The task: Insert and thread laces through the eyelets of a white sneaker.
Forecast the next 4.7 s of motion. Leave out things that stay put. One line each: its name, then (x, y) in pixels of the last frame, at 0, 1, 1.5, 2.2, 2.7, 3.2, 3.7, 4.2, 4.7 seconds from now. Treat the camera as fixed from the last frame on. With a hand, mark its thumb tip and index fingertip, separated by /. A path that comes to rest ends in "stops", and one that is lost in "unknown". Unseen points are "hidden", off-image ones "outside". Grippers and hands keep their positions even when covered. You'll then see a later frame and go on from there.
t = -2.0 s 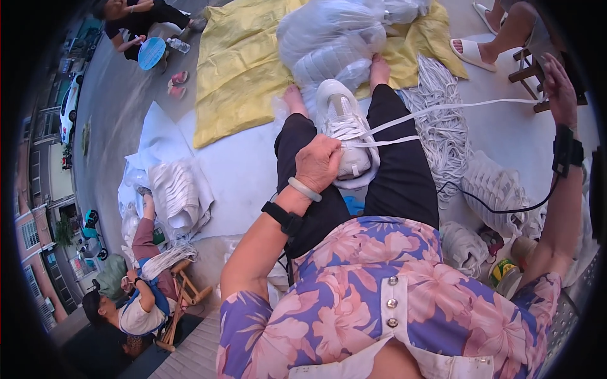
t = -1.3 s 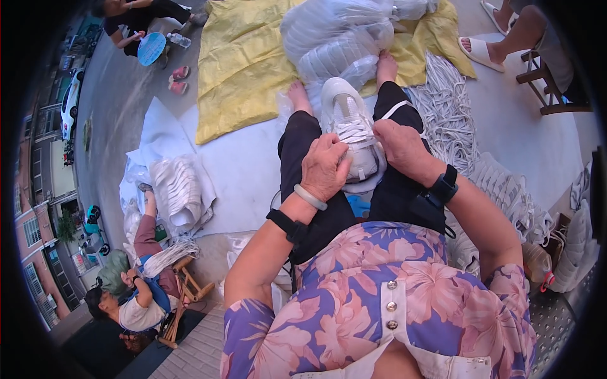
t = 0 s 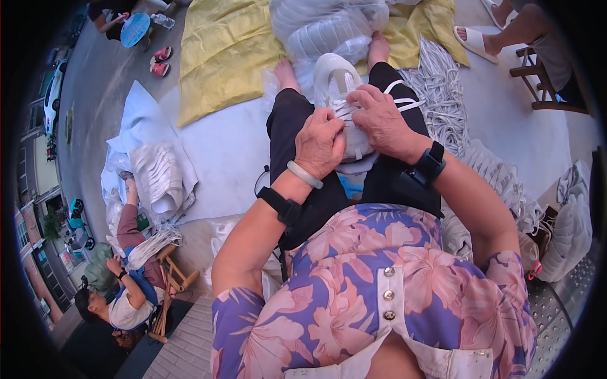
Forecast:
left hand: (341, 134)/(340, 127) (347, 133)/(346, 127) (348, 135)/(346, 128) (330, 136)/(328, 134) (269, 155)/(264, 139) (250, 145)/(253, 144) (202, 187)/(202, 188) (196, 193)/(195, 195) (175, 186)/(179, 192)
right hand: (364, 128)/(360, 123) (362, 132)/(361, 126) (365, 129)/(363, 124) (381, 125)/(377, 118) (398, 83)/(393, 84) (376, 109)/(378, 106) (432, 127)/(432, 122) (471, 130)/(472, 122) (517, 108)/(514, 114)

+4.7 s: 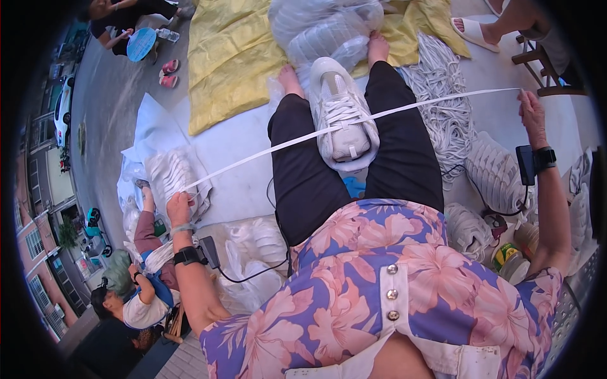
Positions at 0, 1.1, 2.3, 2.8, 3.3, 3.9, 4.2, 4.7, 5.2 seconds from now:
white shoelace: (344, 118) (346, 114) (348, 116) (344, 112) (341, 111) (338, 112) (335, 106) (345, 118) (354, 116)
left hand: (187, 191)/(191, 197) (313, 134)/(316, 129) (324, 143)/(318, 124) (327, 127)/(318, 107) (325, 123)/(313, 101) (311, 124)/(306, 119) (303, 119)/(299, 110) (295, 108)/(291, 104) (302, 109)/(303, 105)
right hand: (517, 93)/(514, 100) (374, 104)/(371, 103) (374, 114)/(381, 106) (351, 141)/(346, 142) (343, 139)/(336, 132) (330, 139)/(322, 135) (319, 132)/(321, 132) (403, 160)/(405, 150) (480, 163)/(482, 162)

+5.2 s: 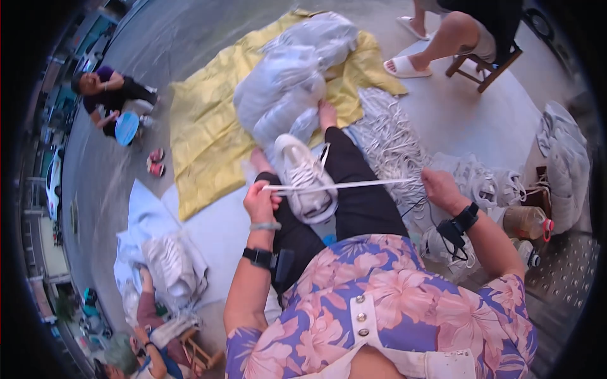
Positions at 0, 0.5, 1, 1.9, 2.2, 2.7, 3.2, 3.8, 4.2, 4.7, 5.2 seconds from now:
left hand: (268, 187)/(269, 184) (276, 204)/(268, 193) (297, 213)/(272, 196) (310, 192)/(308, 187) (313, 191)/(309, 188) (281, 220)/(280, 218) (250, 248)/(247, 239) (292, 208)/(289, 205) (280, 227)/(280, 227) (274, 257)/(274, 255) (245, 248)/(248, 245)
right hand: (424, 181)/(425, 180) (342, 194)/(345, 183) (342, 196)/(345, 193) (319, 200)/(318, 185) (322, 190)/(320, 184) (324, 192)/(316, 179) (324, 190)/(323, 178) (329, 174)/(326, 170) (324, 180)/(321, 177) (328, 188)/(329, 187) (363, 184)/(362, 179)

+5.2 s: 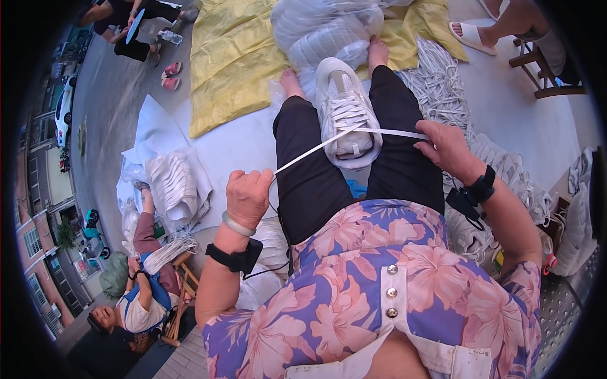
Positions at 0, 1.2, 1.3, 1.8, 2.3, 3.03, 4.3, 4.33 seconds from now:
white shoelace: (350, 120) (349, 115) (347, 113) (347, 113) (346, 113) (350, 115) (338, 105) (339, 104)
left hand: (263, 178)/(268, 176) (318, 130)/(322, 134) (311, 117)/(314, 122) (311, 126)/(316, 135) (318, 133)/(315, 137) (327, 129)/(323, 123) (357, 130)/(353, 127) (357, 129)/(354, 127)
right hand: (422, 139)/(423, 133) (372, 119)/(371, 124) (370, 108)/(367, 111) (377, 109)/(375, 109) (377, 120)/(377, 118) (389, 116)/(391, 122) (355, 124)/(354, 119) (355, 124)/(355, 119)

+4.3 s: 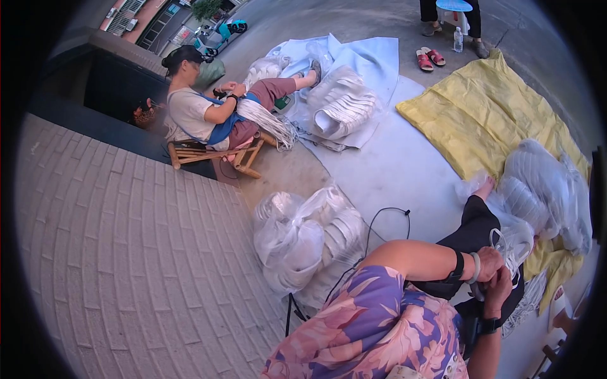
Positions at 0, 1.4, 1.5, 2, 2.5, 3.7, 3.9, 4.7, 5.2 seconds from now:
white shoelace: (506, 252) (506, 259) (506, 258) (500, 266) stops
left hand: (493, 274)/(493, 270) (497, 277)/(497, 274) (497, 276)/(495, 274) (471, 258)/(469, 254) (445, 221)/(446, 215) (490, 248)/(488, 248) (495, 248)/(496, 247) (498, 255)/(493, 256) (471, 253)/(488, 242)
right hand: (497, 271)/(499, 268) (497, 286)/(500, 284) (499, 285)/(498, 284) (493, 290)/(498, 286) (496, 288)/(504, 284) (485, 311)/(494, 304) (483, 311)/(489, 309) (493, 316)/(494, 317) (512, 335)/(512, 337)

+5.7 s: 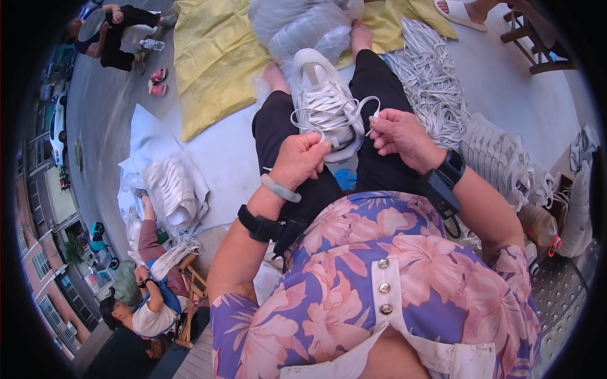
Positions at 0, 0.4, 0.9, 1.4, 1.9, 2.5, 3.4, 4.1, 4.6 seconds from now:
left hand: (330, 141)/(328, 152) (347, 131)/(350, 125) (348, 129)/(350, 124) (348, 123)/(350, 121) (318, 159)/(312, 161) (252, 161)/(251, 159) (309, 124)/(314, 130) (312, 118)/(313, 119) (316, 120)/(310, 120)
right hand: (374, 118)/(376, 126) (363, 112)/(361, 113) (359, 113)/(359, 116) (356, 118)/(359, 121) (357, 106)/(359, 110) (364, 114)/(367, 109) (339, 136)/(331, 130) (331, 136)/(327, 136) (330, 134)/(324, 134)

